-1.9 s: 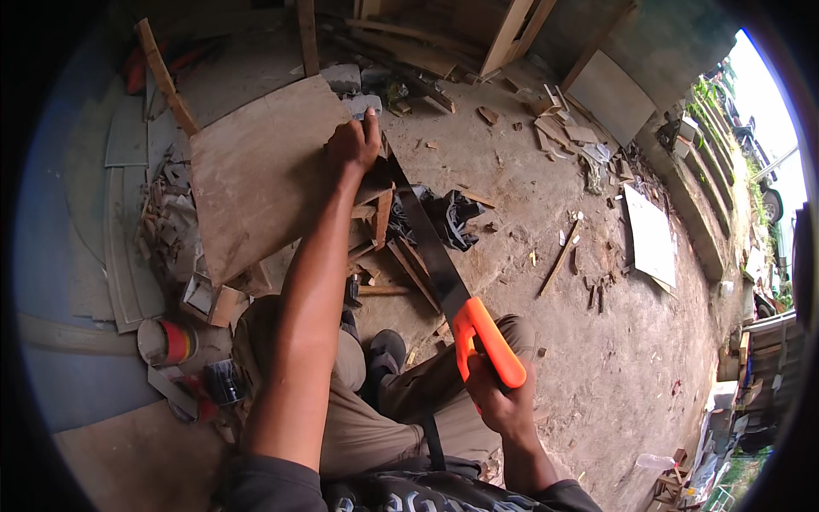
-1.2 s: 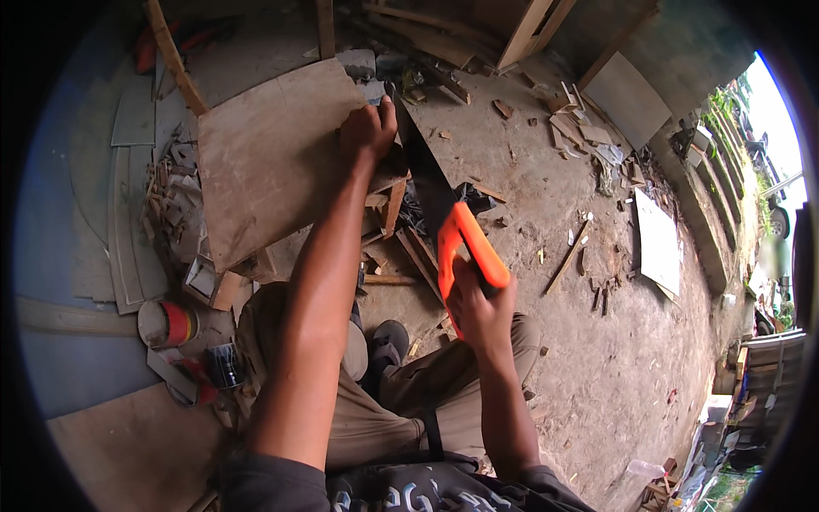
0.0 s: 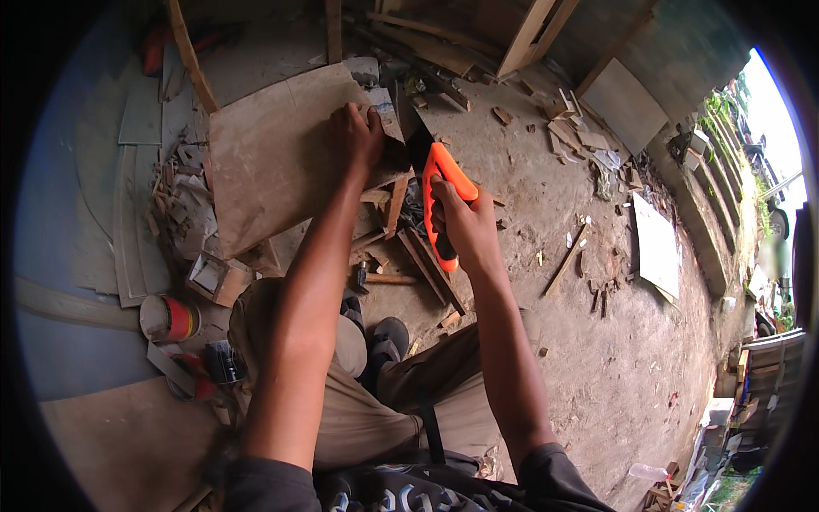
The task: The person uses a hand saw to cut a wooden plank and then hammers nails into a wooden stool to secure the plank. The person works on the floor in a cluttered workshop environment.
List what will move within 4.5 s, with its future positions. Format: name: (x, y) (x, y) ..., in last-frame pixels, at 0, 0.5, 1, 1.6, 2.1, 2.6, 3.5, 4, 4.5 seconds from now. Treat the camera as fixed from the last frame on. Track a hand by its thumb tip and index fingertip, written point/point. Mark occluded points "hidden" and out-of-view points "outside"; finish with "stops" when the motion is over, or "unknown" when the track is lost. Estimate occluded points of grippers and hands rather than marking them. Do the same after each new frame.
hand saw with orange handle: (433, 156) (429, 153) (413, 162) (416, 185) (423, 232) (425, 246) (424, 246) (428, 245) (428, 213)
left hand: (375, 110)/(361, 108) (379, 123)/(359, 106) (374, 134)/(360, 108) (372, 129)/(359, 106) (375, 130)/(361, 107) (366, 129)/(360, 108) (367, 130)/(360, 109) (367, 133)/(359, 110) (375, 121)/(364, 106)
right hand: (436, 174)/(433, 200) (430, 183)/(428, 203) (420, 218)/(424, 215) (433, 228)/(440, 235) (438, 297)/(448, 302) (443, 310)/(449, 315) (449, 311)/(452, 311) (450, 303)/(454, 313) (448, 284)/(450, 280)

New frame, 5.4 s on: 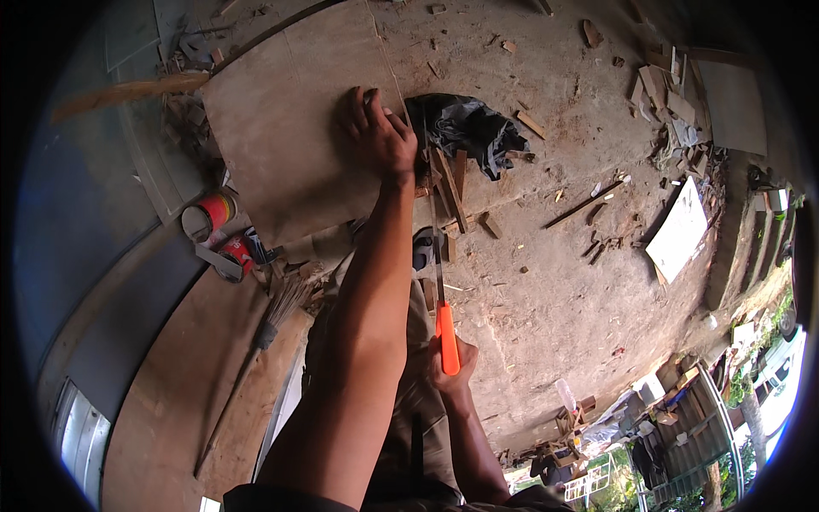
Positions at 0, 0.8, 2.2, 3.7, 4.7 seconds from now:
hand saw with orange handle: (438, 256) (443, 259) (446, 261) (440, 279) (421, 217)
right hand: (432, 341)/(434, 338) (442, 345)/(443, 343) (447, 347)/(448, 350) (440, 367)/(441, 359) (420, 319)/(423, 314)

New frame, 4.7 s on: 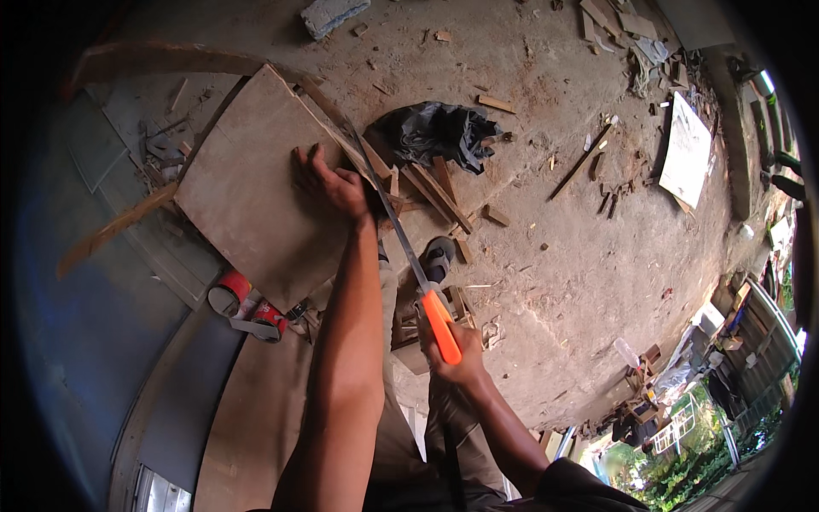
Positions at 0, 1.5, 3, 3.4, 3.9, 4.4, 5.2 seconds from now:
hand saw with orange handle: (406, 246) (383, 191) (384, 234) (387, 223) (378, 188) (372, 197) (414, 275)
left hand: (336, 168)/(320, 145) (344, 163)/(330, 140) (338, 158)/(316, 149) (342, 155)/(323, 141) (352, 145)/(324, 135) (347, 153)/(318, 147) (327, 165)/(314, 144)
right hand: (431, 342)/(433, 336) (397, 275)/(406, 272) (402, 336)/(416, 334) (403, 320)/(416, 317) (387, 276)/(404, 275) (386, 288)/(401, 284) (440, 363)/(443, 351)

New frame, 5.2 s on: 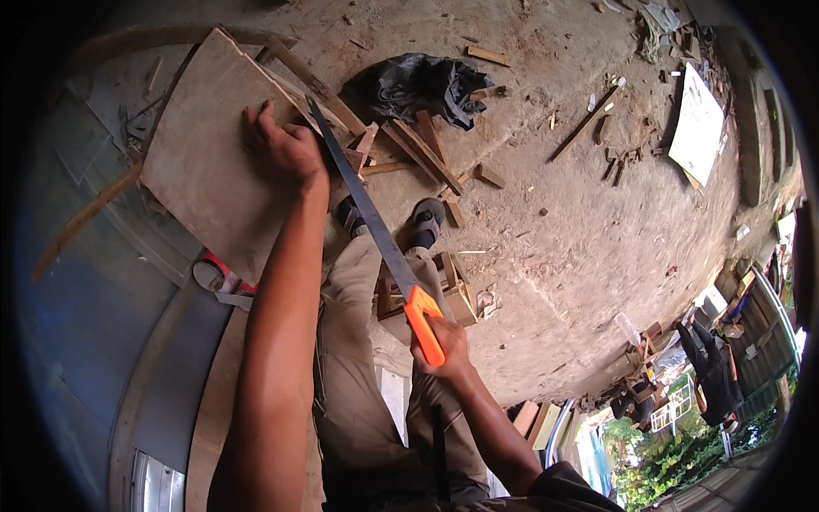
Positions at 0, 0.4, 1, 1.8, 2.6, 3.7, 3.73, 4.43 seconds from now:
hand saw with orange handle: (384, 241) (343, 162) (363, 198) (401, 243) (367, 186) (370, 187) (385, 211) (424, 279)
left hand: (286, 125)/(269, 104) (294, 119)/(281, 96) (294, 122)/(277, 102) (290, 127)/(278, 105) (302, 123)/(285, 102) (311, 124)/(290, 103) stops
right hand: (415, 342)/(418, 328) (365, 266)/(378, 261) (391, 302)/(394, 294) (432, 342)/(434, 329) (390, 286)/(393, 283) (402, 280)/(402, 282) (412, 307)/(413, 309) (437, 379)/(442, 373)

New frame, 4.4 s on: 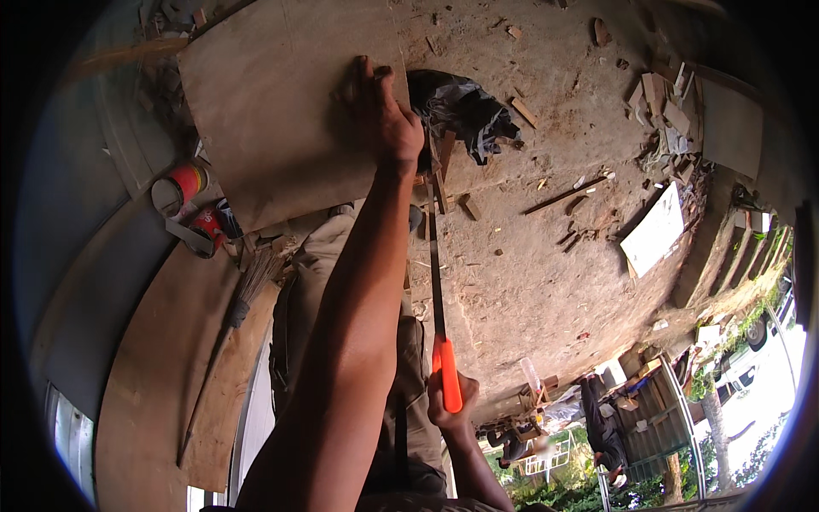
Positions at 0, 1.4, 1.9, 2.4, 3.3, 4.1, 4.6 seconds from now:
hand saw with orange handle: (436, 284) (413, 168) (416, 149) (422, 127) (407, 258) (419, 142) (425, 144)
left hand: (397, 106)/(393, 74) (379, 96)/(379, 69) (373, 105)/(377, 74) (385, 101)/(383, 71) (371, 98)/(373, 68) (382, 95)/(382, 66) (370, 72)/(353, 50)
right hand: (429, 373)/(430, 368) (390, 271)/(406, 274) (383, 256)/(401, 258) (396, 218)/(407, 226) (403, 351)/(413, 342) (391, 239)/(403, 237) (408, 226)/(412, 241)

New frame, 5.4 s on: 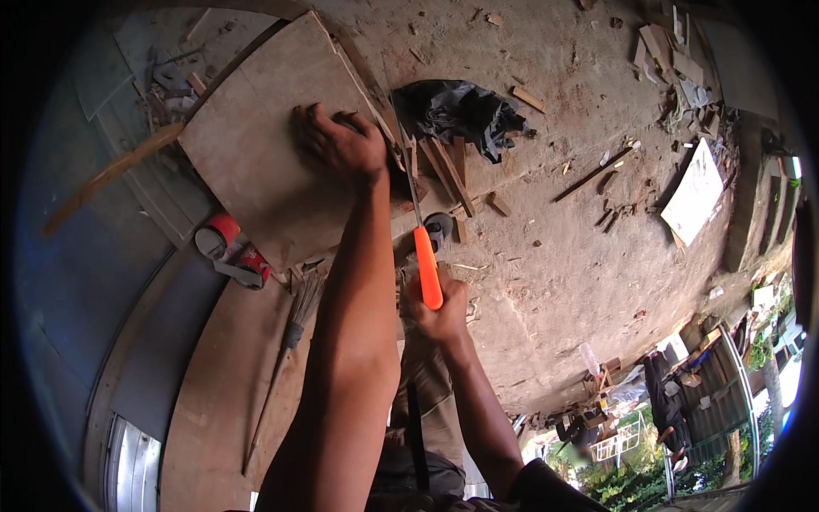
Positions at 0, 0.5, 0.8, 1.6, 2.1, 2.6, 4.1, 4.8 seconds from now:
hand saw with orange handle: (413, 198) (411, 195) (430, 278) (405, 172) (404, 179) (402, 164) (417, 249) (400, 160)
right hand: (416, 290)/(421, 294) (415, 301)/(421, 295) (430, 374)/(434, 362) (404, 276)/(409, 274) (405, 286)/(410, 283) (405, 277)/(411, 273) (422, 358)/(431, 341) (392, 269)/(406, 262)

